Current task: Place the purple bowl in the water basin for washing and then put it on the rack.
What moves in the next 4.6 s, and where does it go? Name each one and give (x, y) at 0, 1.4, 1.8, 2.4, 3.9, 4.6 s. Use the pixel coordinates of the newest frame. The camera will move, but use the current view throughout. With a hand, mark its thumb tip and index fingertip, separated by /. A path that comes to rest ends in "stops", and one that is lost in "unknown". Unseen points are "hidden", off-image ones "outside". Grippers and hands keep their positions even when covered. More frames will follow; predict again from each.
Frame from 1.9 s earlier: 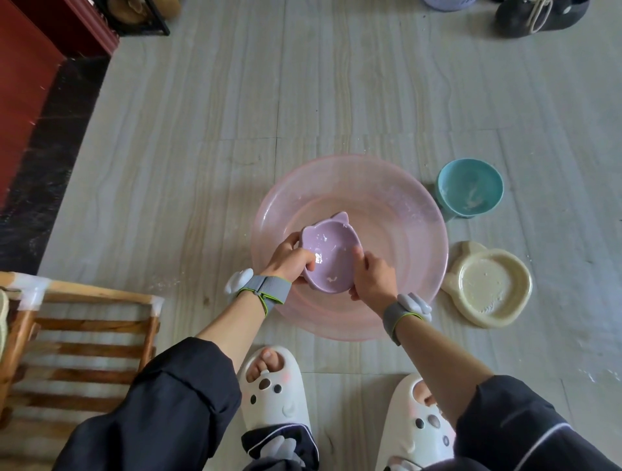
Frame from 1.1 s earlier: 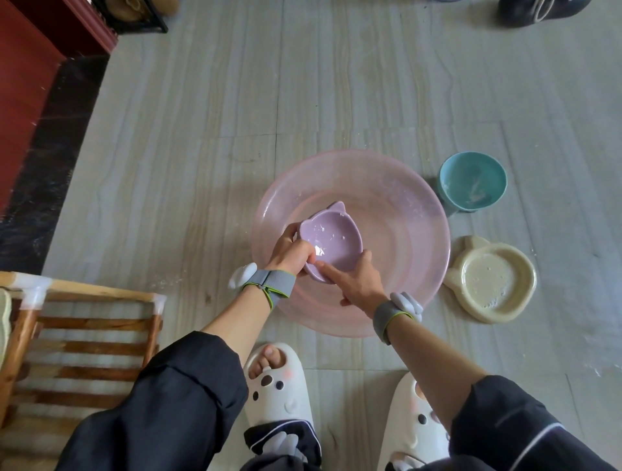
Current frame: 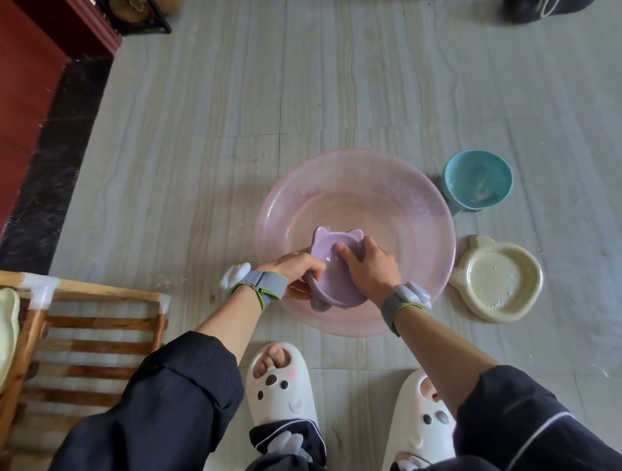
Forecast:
purple cat-shaped footed bowl: (338, 268) (324, 255) (324, 255) (324, 256) (343, 244) (344, 249)
left hand: (320, 279)/(324, 272) (319, 265)/(310, 242) (324, 264)/(312, 242) (323, 267)/(312, 243) (325, 235)/(310, 238) (328, 257)/(319, 248)
right hand: (337, 245)/(358, 256) (371, 220)/(349, 232) (381, 234)/(394, 248) (381, 257)/(390, 264) (366, 250)/(371, 252) (353, 263)/(362, 258)

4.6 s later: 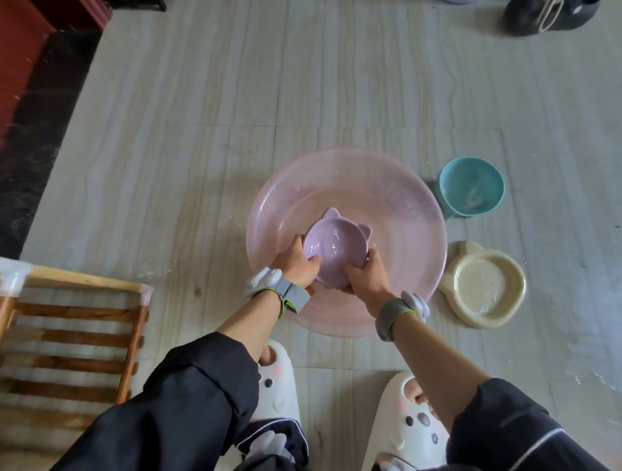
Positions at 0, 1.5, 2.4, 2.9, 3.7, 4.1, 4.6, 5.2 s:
purple cat-shaped footed bowl: (336, 249) (334, 245) (329, 233) (328, 231) (303, 229) (312, 237) (334, 249) (341, 265)
left hand: (320, 257)/(311, 246) (310, 245)/(296, 226) (290, 221)/(306, 243) (314, 222)/(314, 212) (316, 229)/(302, 216) (314, 233)/(305, 225) (334, 266)/(335, 244) (282, 290)/(299, 281)
right hand: (345, 264)/(354, 259) (351, 254)/(353, 244) (364, 247)/(349, 215) (349, 269)/(362, 238) (379, 266)/(392, 266) (357, 251)/(349, 251) (336, 254)/(356, 226) (338, 280)/(356, 242)

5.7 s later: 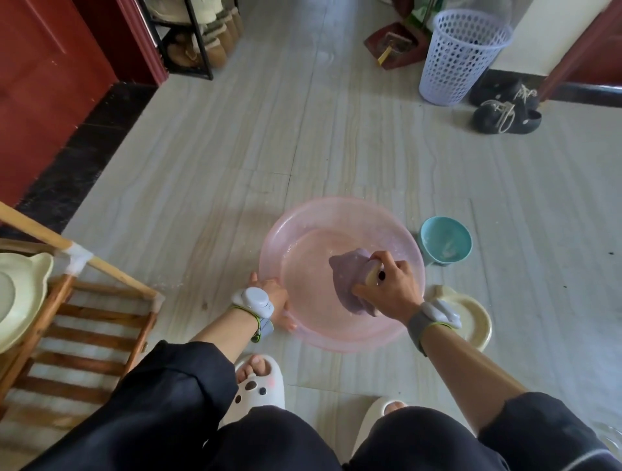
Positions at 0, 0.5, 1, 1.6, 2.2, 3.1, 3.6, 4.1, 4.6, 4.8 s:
purple cat-shaped footed bowl: (356, 281) (354, 300) (356, 292) (348, 263) (350, 283) (350, 269) (351, 242) (338, 246) (327, 258) (333, 271)
left hand: (296, 325)/(284, 313) (295, 329)/(284, 321) (317, 293)/(305, 303) (327, 270)/(321, 276) (311, 292)/(304, 293) (329, 264)/(318, 283) (325, 253)/(326, 270) (307, 264)/(307, 276) (261, 258)/(259, 269) (234, 257)/(234, 267)
right hand: (354, 289)/(369, 260) (353, 307)/(364, 274) (359, 284)/(372, 265) (379, 254)/(354, 271) (371, 295)/(364, 310) (369, 289)/(358, 302) (379, 225)/(342, 239) (349, 241)/(342, 247) (323, 245)/(348, 218) (313, 257)/(344, 219)

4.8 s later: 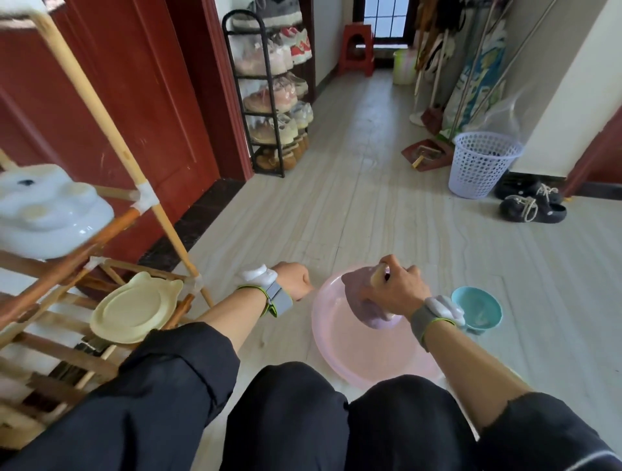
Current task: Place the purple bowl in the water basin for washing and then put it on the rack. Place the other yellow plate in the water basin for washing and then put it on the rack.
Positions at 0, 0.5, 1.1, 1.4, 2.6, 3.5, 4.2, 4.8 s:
purple cat-shaped footed bowl: (369, 295) (324, 247) outside outside outside outside hidden hidden
left hand: (303, 287)/(301, 296) (246, 263)/(238, 271) outside outside outside (79, 330)/(53, 344) (359, 296)/(361, 287) (364, 371)/(361, 380)
right hand: (356, 287)/(379, 268) (310, 234)/(332, 206) outside/(22, 163) outside outside (135, 282)/(139, 288) (484, 324)/(486, 322) (485, 412)/(484, 420)

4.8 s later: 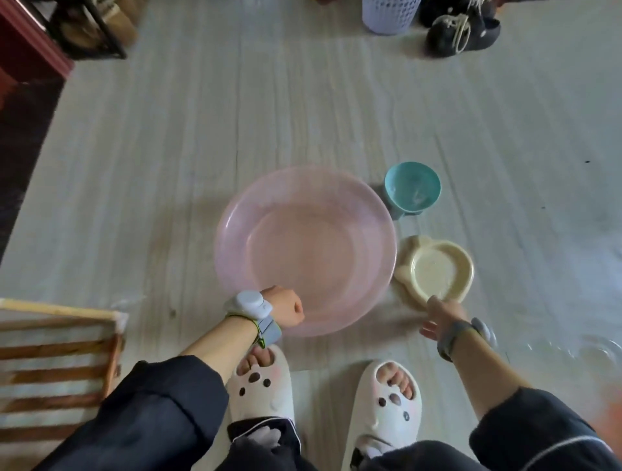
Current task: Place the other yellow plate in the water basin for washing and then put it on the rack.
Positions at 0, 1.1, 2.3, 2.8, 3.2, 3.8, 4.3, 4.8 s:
yellow thick-rimmed plate with ears: (436, 273) (446, 239) (294, 258) (277, 252) (272, 248) (285, 256) (299, 259) (299, 260)
left hand: (299, 312)/(299, 320) (307, 302)/(301, 314) (271, 262)/(262, 256) (254, 252)/(248, 248) (253, 251)/(248, 246) (261, 244)/(259, 245) (270, 241)/(273, 234) (269, 240)/(271, 232)
right hand: (433, 298)/(432, 304) (481, 273)/(502, 267) (307, 286)/(308, 258) (315, 285)/(318, 266) (319, 271)/(311, 271) (300, 261)/(321, 257) (328, 256)/(332, 262) (317, 252)/(331, 269)

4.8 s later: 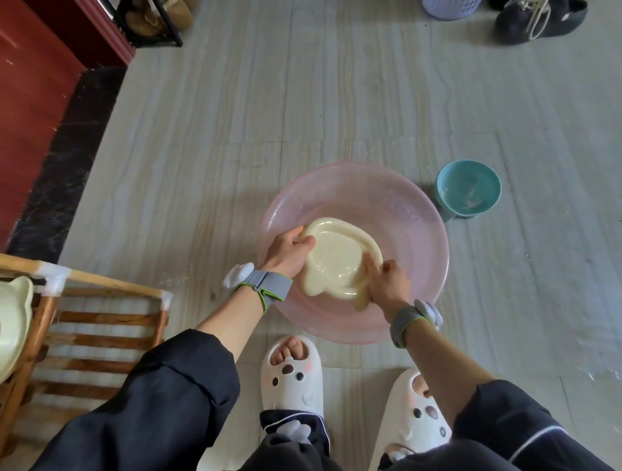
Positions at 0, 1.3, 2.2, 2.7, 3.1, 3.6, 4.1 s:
yellow thick-rimmed plate with ears: (340, 259) (345, 259) (317, 251) (324, 256) (326, 253) (323, 247) (338, 260)
left hand: (313, 236)/(315, 228) (316, 227)/(318, 229) (304, 272)/(302, 262) (308, 263)/(299, 247) (307, 261)/(302, 243) (306, 258)/(304, 241) (311, 261)/(307, 244)
right hand: (359, 252)/(372, 271) (378, 244)/(379, 251) (355, 267)/(340, 260) (376, 273)/(386, 280) (352, 256)/(341, 248) (348, 261)/(336, 258) (330, 265)/(367, 253)

